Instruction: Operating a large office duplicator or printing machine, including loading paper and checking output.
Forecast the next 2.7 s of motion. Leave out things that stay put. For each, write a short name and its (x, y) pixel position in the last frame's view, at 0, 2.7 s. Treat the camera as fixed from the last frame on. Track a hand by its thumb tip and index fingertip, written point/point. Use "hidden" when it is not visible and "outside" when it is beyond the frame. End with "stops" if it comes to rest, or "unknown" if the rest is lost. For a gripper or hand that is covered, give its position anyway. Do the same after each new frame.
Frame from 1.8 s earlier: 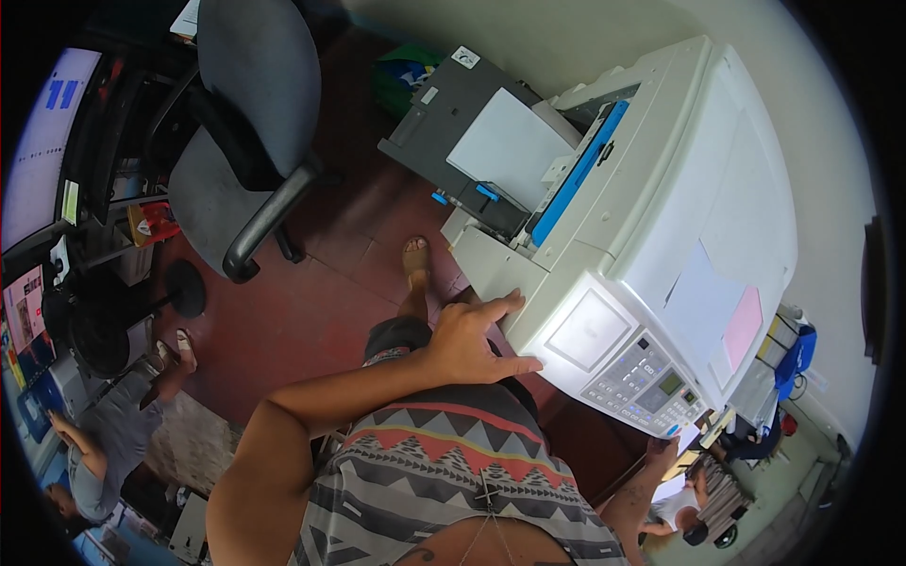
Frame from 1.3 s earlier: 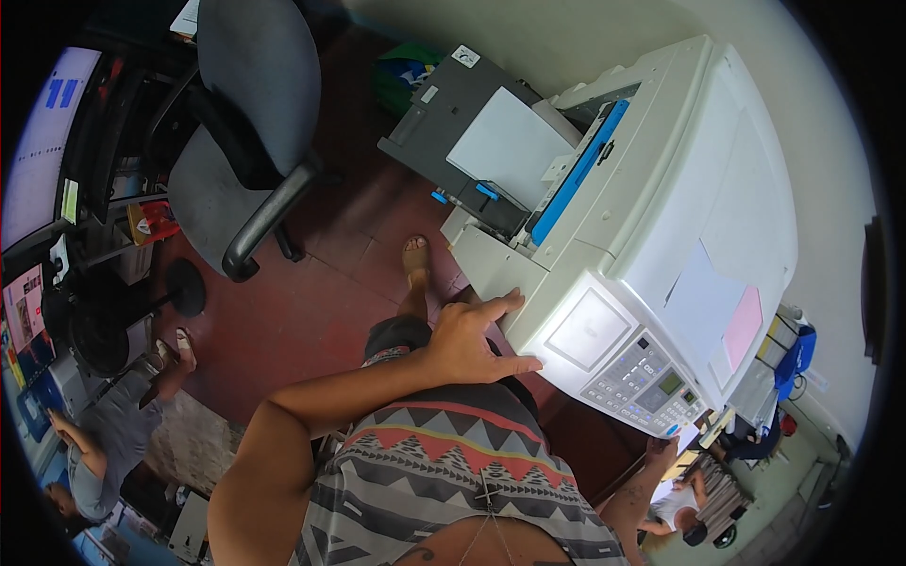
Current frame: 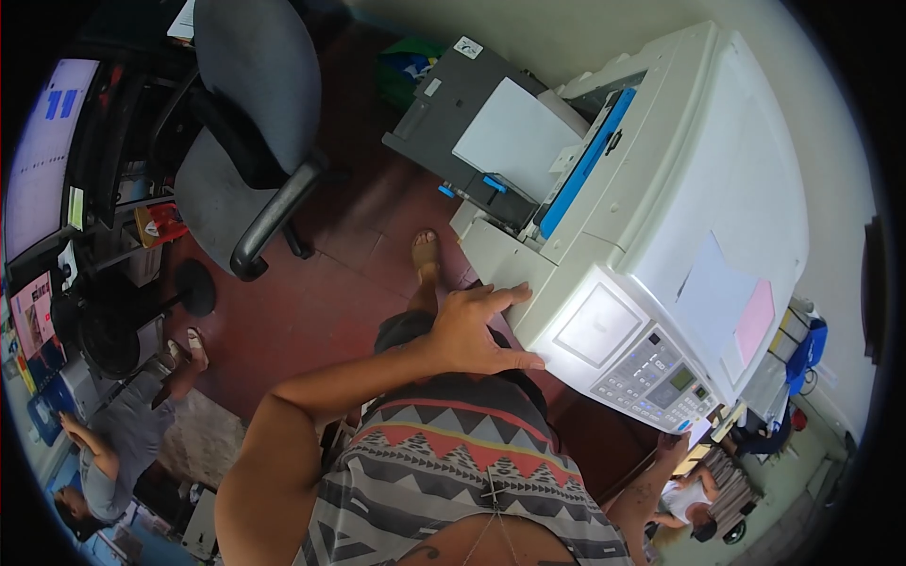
left hand: (535, 364)/(525, 292) (495, 339)/(499, 224)

